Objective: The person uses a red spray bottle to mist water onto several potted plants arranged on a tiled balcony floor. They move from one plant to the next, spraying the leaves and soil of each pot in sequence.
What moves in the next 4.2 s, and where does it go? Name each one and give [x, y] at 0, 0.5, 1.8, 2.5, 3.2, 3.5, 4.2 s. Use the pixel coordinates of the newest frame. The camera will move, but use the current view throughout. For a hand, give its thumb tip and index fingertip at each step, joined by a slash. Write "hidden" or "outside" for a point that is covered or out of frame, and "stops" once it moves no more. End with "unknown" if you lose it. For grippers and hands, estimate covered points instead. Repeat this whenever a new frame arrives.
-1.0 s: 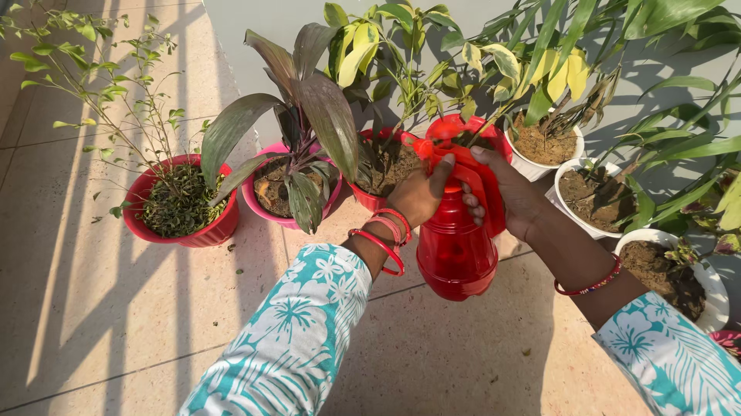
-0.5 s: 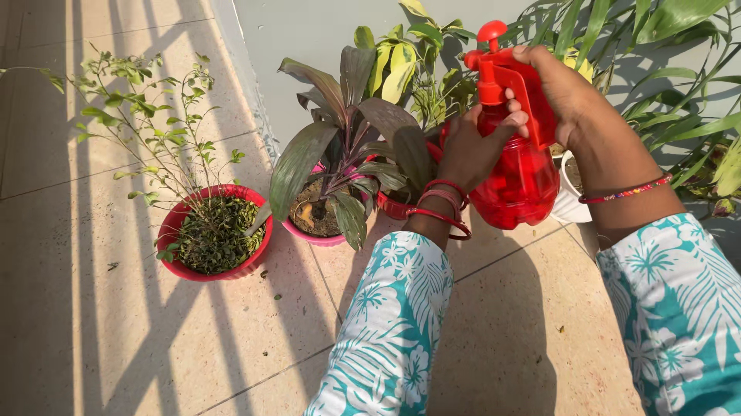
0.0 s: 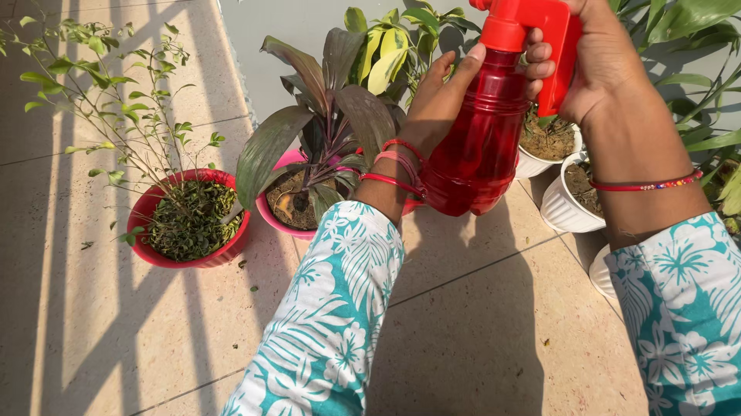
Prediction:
red spray bottle: [484, 113] [467, 134] [479, 159] [473, 164] [472, 164] [472, 164] [478, 168]
left hand: [474, 56]/[449, 54] [475, 47]/[446, 42] [485, 61]/[488, 100] [468, 71]/[465, 102] [466, 71]/[465, 103] [463, 68]/[465, 102] [475, 66]/[478, 94]
right hand: outside/[536, 26] [530, 11]/[496, 71] [496, 78]/[481, 131] [484, 84]/[471, 132] [478, 97]/[469, 130] [477, 94]/[469, 133] [499, 83]/[490, 127]

